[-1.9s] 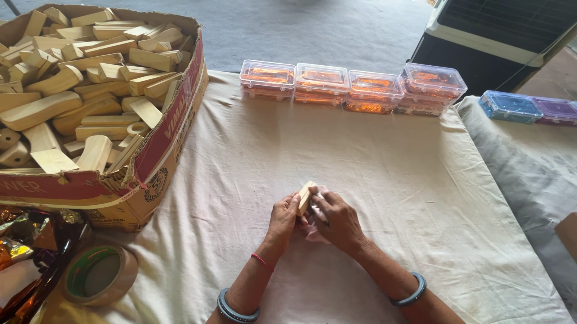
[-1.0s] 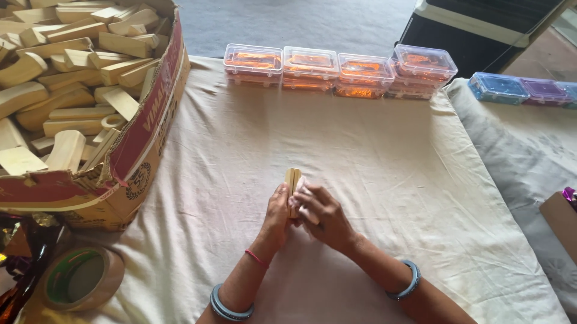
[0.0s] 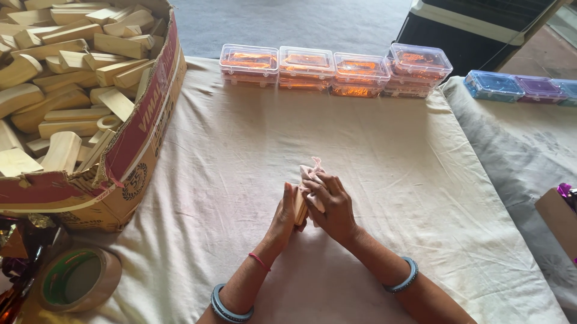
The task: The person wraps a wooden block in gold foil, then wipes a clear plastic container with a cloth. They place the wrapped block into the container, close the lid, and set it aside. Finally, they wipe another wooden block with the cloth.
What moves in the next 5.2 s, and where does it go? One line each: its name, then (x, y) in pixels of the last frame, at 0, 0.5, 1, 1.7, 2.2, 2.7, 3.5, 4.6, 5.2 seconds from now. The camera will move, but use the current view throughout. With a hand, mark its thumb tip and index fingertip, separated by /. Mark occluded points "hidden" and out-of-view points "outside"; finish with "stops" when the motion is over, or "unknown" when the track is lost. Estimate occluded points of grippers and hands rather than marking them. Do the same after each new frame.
grooved light wooden block: (300, 206) (301, 203) (294, 208) (301, 204) (301, 206) (301, 210) (298, 213) (286, 190) (309, 210)
pale pink cloth: (313, 182) (314, 177) (303, 185) (314, 177) (315, 179) (313, 183) (305, 178) (294, 200) (321, 193)
left hand: (285, 185)/(309, 197) (283, 186)/(310, 190) (280, 182)/(308, 186) (284, 184)/(311, 194) (285, 187)/(309, 196) (287, 189)/(309, 202) (288, 188)/(310, 188) (266, 182)/(283, 174) (316, 200)/(322, 202)
right hand: (303, 198)/(302, 185) (306, 194)/(306, 183) (299, 206)/(297, 194) (308, 195)/(307, 181) (306, 196)/(307, 183) (304, 203)/(305, 191) (300, 205)/(301, 191) (289, 223)/(291, 211) (318, 182)/(316, 179)

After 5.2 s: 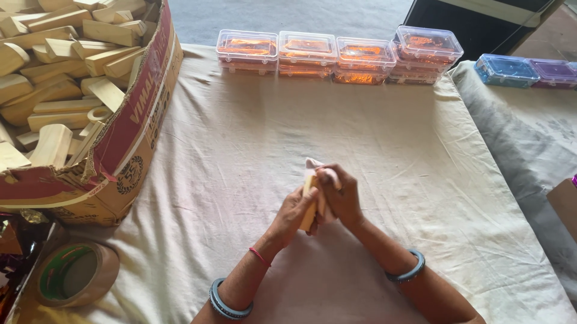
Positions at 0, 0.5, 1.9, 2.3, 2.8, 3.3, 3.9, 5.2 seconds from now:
grooved light wooden block: (309, 203) (272, 182) (281, 198) (273, 191) (280, 194) (285, 183) (302, 196) (282, 180)
pale pink cloth: (322, 186) (281, 209) (301, 192) (287, 198) (290, 193) (295, 186) (308, 195) (300, 238)
left hand: (316, 193)/(323, 195) (259, 171)/(277, 179) (268, 180)/(277, 178) (264, 174)/(277, 165) (274, 172)/(291, 168) (285, 180)/(298, 178) (297, 183)/(312, 185) (265, 174)/(287, 172)
right hand: (319, 175)/(317, 172) (286, 229)/(277, 213) (298, 205)/(298, 190) (295, 226)/(281, 217) (292, 215)/(286, 200) (301, 207)/(291, 193) (308, 186)/(302, 169) (289, 222)/(281, 206)

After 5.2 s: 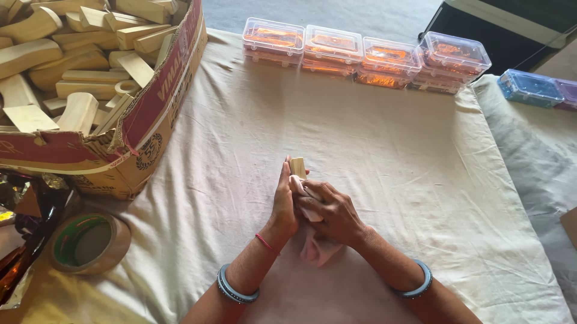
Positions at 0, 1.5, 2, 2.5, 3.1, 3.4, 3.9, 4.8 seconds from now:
grooved light wooden block: (298, 173) (289, 171) (294, 177) (317, 203) (305, 175) (283, 171) (301, 173) (291, 177)
pale pink cloth: (313, 232) (328, 231) (325, 182) (332, 175) (314, 178) (295, 203) (297, 205) (304, 196)
left hand: (282, 164)/(304, 165) (281, 159)/(289, 155) (280, 162)/(297, 163) (318, 177)/(332, 187) (297, 164)/(315, 167) (270, 158)/(292, 154) (281, 162)/(310, 167) (285, 162)/(298, 166)
right hand: (303, 215)/(297, 198) (325, 215)/(318, 183) (330, 188)/(326, 172) (324, 184)/(324, 171) (311, 198)/(311, 169) (293, 223)/(284, 199) (299, 218)/(289, 200) (297, 210)/(300, 186)

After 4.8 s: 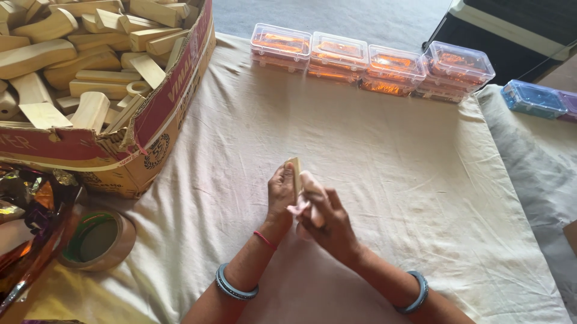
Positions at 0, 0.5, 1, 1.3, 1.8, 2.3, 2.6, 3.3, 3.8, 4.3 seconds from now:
grooved light wooden block: (296, 180) (289, 176) (314, 178) (318, 197) (308, 194) (294, 174) (287, 173) (359, 167) (371, 161) (371, 161)
pale pink cloth: (309, 200) (301, 208) (310, 196) (335, 186) (324, 183) (298, 204) (302, 217) (413, 180) (412, 179) (409, 183)
left hand: (290, 166)/(303, 170) (288, 166)/(294, 166) (299, 177)/(315, 181) (308, 174)/(325, 194) (305, 171)/(323, 180) (283, 165)/(296, 162) (293, 166)/(292, 166) (343, 156)/(335, 149) (327, 149)/(324, 138) (87, 31)/(81, 24)
right hand: (302, 213)/(305, 189) (303, 220)/(297, 204) (304, 213)/(306, 190) (330, 182)/(328, 174) (316, 193)/(323, 166) (298, 226)/(295, 199) (308, 228)/(303, 213) (406, 178)/(412, 168) (404, 178)/(410, 168) (401, 182)/(408, 172)

